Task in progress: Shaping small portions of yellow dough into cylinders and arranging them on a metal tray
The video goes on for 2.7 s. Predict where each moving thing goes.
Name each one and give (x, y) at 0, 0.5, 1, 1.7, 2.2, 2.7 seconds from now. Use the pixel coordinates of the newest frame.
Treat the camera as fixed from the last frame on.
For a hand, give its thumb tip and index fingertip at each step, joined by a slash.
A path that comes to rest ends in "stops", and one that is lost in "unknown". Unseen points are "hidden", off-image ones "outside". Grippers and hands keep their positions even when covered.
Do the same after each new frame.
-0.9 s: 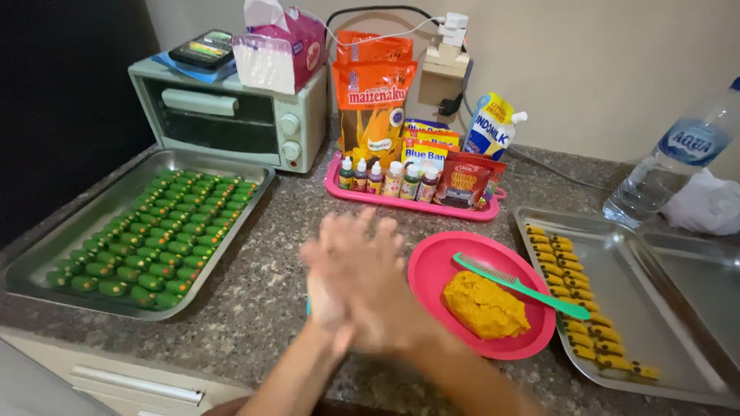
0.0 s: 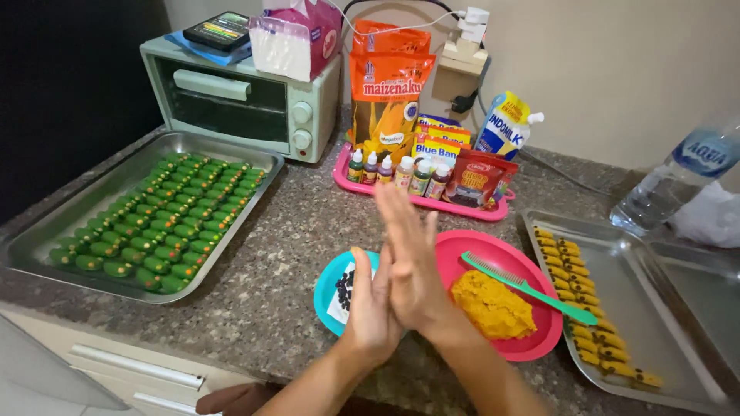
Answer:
left hand: (351, 247)/(410, 217) (348, 243)/(405, 216) (338, 234)/(401, 234) (341, 237)/(388, 249) (359, 235)/(398, 246) (329, 228)/(375, 212)
right hand: (403, 279)/(369, 195) (396, 283)/(372, 194) (353, 339)/(331, 228) (347, 299)/(345, 208) (345, 296)/(343, 208) (373, 272)/(371, 239)

